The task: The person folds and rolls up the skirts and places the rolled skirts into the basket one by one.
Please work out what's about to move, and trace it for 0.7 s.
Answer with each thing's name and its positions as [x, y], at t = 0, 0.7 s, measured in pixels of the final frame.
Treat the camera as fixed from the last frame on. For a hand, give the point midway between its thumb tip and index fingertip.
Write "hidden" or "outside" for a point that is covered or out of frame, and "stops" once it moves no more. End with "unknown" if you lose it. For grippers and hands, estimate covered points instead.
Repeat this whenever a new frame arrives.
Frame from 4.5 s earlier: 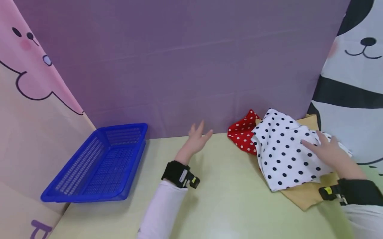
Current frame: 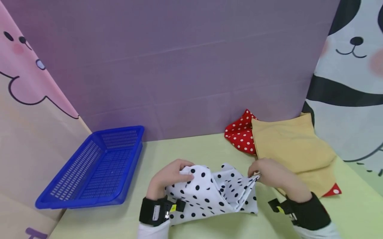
white skirt with black polka dots: [215, 193] [221, 166]
left hand: [197, 175] [178, 150]
right hand: [251, 178] [272, 144]

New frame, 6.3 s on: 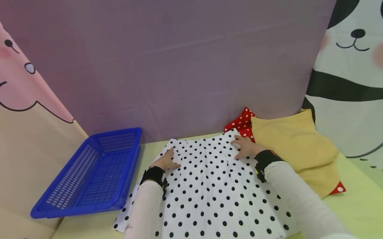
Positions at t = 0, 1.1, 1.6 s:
left hand: [177, 156] [162, 181] [148, 187]
right hand: [233, 150] [232, 146] [208, 138]

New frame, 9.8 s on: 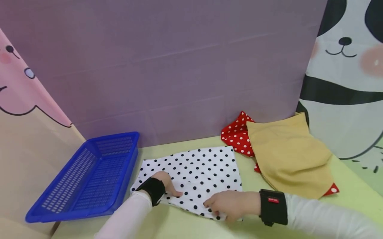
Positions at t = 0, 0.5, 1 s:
left hand: [173, 189] [177, 197] [192, 214]
right hand: [224, 218] [229, 182] [232, 164]

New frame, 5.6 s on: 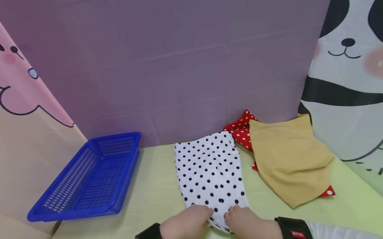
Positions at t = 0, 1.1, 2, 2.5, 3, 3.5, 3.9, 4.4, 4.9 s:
white skirt with black polka dots: [211, 179] [208, 175] [208, 174] [208, 173] [207, 170] [208, 173] [207, 172] stops
left hand: [212, 223] [206, 203] [216, 209] [210, 212] [211, 205] [211, 197] [211, 198] [216, 205] [213, 198]
right hand: [234, 222] [242, 200] [234, 201] [239, 206] [240, 203] [235, 197] [237, 194] [237, 197] [234, 193]

